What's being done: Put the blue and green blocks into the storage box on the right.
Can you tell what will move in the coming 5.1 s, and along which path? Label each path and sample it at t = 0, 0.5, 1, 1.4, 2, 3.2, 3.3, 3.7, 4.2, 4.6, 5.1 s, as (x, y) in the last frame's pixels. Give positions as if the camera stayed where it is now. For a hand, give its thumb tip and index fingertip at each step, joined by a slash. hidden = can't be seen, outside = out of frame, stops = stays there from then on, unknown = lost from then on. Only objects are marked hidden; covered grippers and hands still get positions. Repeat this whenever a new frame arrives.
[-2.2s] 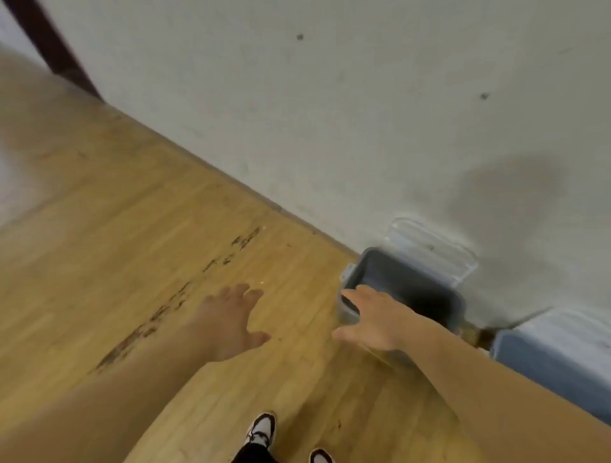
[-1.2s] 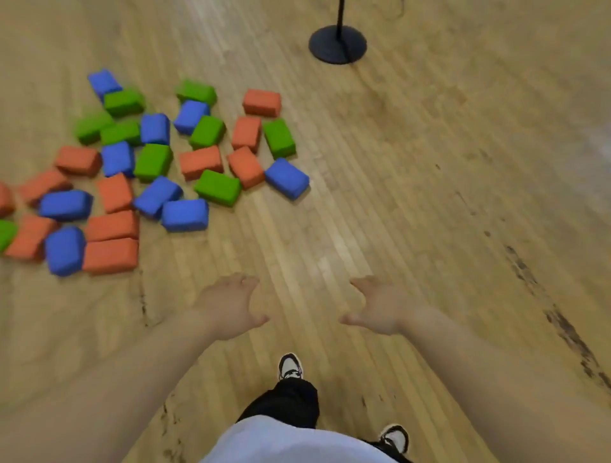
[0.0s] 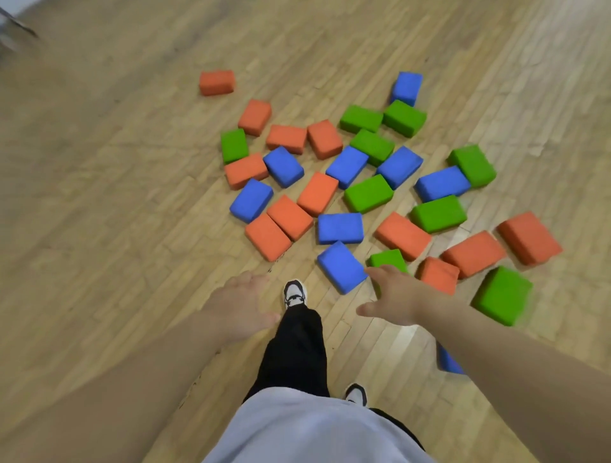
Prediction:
blue foam block: (342, 267) (342, 267) (342, 267) (346, 267) (343, 257) (242, 189) (234, 219) (179, 448) outside outside outside
green foam block: (387, 264) (387, 264) (387, 264) (388, 271) (384, 263) (277, 146) (258, 166) (154, 360) outside outside outside
left hand: (279, 313)/(268, 271) (304, 215)/(302, 196) (332, 242)/(325, 226) (337, 264)/(330, 245) (340, 256)/(336, 237) (244, 187)/(207, 183) (236, 216)/(193, 217) (176, 449)/outside outside outside unknown
right hand: (356, 309)/(367, 266) (363, 227)/(377, 208) (374, 254)/(373, 231) (382, 273)/(372, 251) (380, 258)/(378, 241) (270, 153)/(236, 134) (252, 174)/(212, 159) (149, 374)/(72, 400) outside outside outside

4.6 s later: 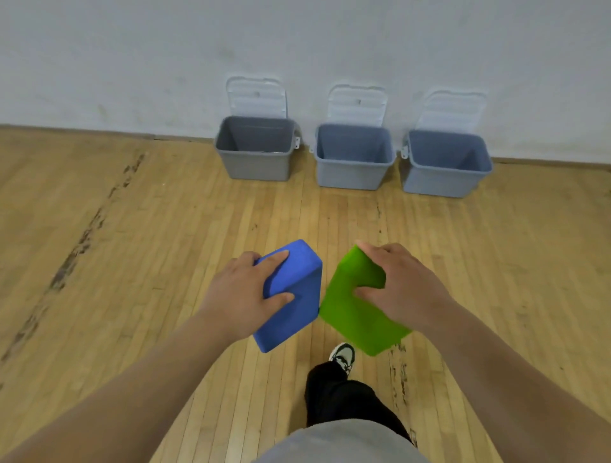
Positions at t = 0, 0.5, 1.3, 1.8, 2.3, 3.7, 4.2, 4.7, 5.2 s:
blue foam block: (288, 294) (362, 163) (430, 99) (452, 99) (439, 128) (426, 176) (430, 180) (436, 185) (437, 188)
green foam block: (361, 303) (417, 179) (471, 125) (504, 113) (479, 137) (457, 177) stops
left hand: (291, 288)/(281, 245) (372, 142)/(368, 116) (444, 70)/(448, 60) (470, 67)/(465, 60) (454, 100)/(448, 98) (440, 149)/(436, 147) (439, 147)/(423, 145) (444, 164)/(435, 159) (451, 118)/(440, 114)
right hand: (354, 286)/(361, 236) (420, 145)/(431, 115) (482, 87)/(500, 75) (517, 77)/(518, 70) (489, 109)/(494, 105) (458, 166)/(467, 158) (448, 156)/(453, 148) (454, 164)/(455, 160) (472, 124)/(472, 120)

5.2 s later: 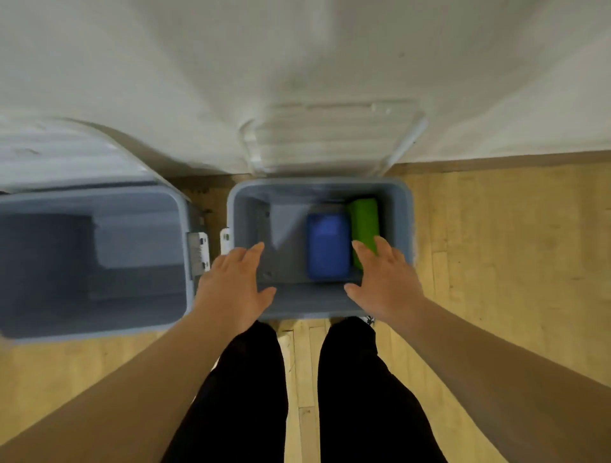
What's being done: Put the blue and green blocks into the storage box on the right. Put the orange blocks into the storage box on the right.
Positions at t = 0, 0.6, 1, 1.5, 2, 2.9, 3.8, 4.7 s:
left hand: (275, 284)/(258, 237) outside outside outside outside outside outside outside
right hand: (345, 281)/(356, 236) (390, 414)/(373, 287) outside outside outside outside outside outside

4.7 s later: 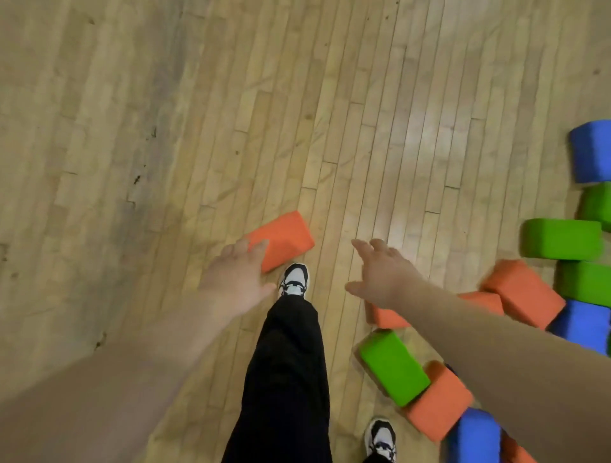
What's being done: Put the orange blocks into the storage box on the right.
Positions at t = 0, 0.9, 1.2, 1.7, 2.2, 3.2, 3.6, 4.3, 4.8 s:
orange foam block: (281, 240) (322, 247) (353, 265) (349, 281) (435, 381) hidden hidden hidden hidden
orange foam block: (387, 316) (387, 316) (390, 293) (375, 306) (427, 448) outside outside outside outside
left hand: (276, 280)/(263, 235) (316, 242)/(305, 213) (359, 275)/(367, 247) (351, 297)/(366, 271) (452, 417)/(493, 381) unknown
right hand: (347, 286)/(356, 238) (346, 261)/(357, 234) (386, 293)/(415, 269) (378, 298)/(410, 282) (470, 457)/outside unknown

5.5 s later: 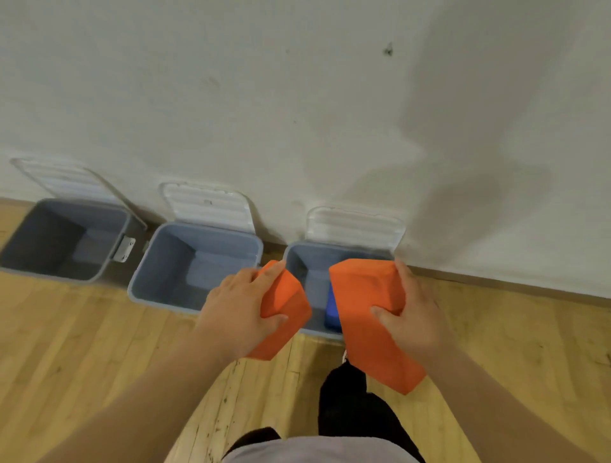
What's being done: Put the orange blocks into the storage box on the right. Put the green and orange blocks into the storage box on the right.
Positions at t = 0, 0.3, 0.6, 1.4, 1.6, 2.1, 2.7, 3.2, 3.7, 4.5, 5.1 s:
orange foam block: (280, 309) (292, 280) (281, 287) (313, 292) (339, 293) (353, 294) (353, 294) (353, 294) hidden hidden hidden
orange foam block: (375, 320) (369, 302) (332, 301) (311, 298) (311, 298) (311, 298) (311, 298) (311, 298) (311, 298) hidden hidden
left hand: (288, 314)/(277, 254) (297, 265)/(289, 227) (283, 271)/(281, 244) (299, 269)/(297, 252) (293, 289)/(289, 269) (291, 298)/(288, 274) (233, 265)/(220, 237) (210, 372)/(165, 365) outside unknown
right hand: (372, 307)/(400, 256) (361, 261)/(379, 230) (326, 264)/(343, 249) (320, 286)/(326, 269) (343, 285)/(353, 274) (333, 301)/(344, 286) (258, 257)/(268, 230) (260, 305)/(245, 266) outside unknown

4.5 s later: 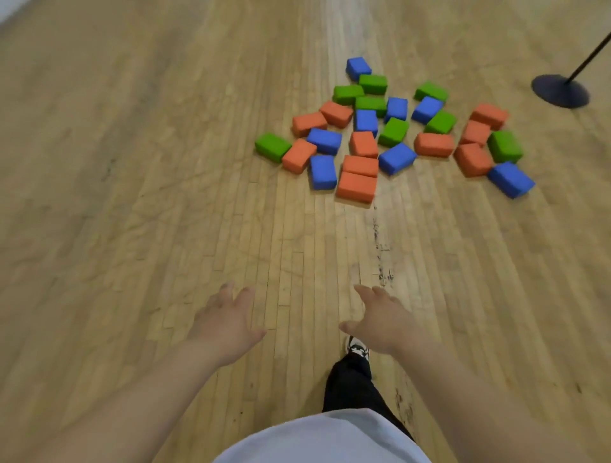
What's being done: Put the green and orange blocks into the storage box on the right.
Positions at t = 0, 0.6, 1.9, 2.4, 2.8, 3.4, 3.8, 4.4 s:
green foam block: (273, 147) (273, 147) (273, 147) (273, 147) (277, 147) (272, 167) (265, 155) (298, 80)
orange foam block: (299, 155) (299, 155) (299, 155) (299, 155) (298, 154) (297, 171) (293, 160) (325, 90)
left hand: (267, 324)/(249, 282) (317, 201)/(295, 176) (267, 62)/(258, 52) (267, 64)/(267, 59) (277, 126)/(281, 120) (278, 143)/(283, 140) (273, 128)/(276, 125) (305, 38)/(313, 32)
right hand: (340, 321)/(358, 281) (378, 190)/(383, 166) (306, 59)/(309, 53) (296, 72)/(306, 70) (292, 132)/(304, 127) (296, 150)/(305, 140) (291, 135)/(299, 130) (321, 48)/(338, 47)

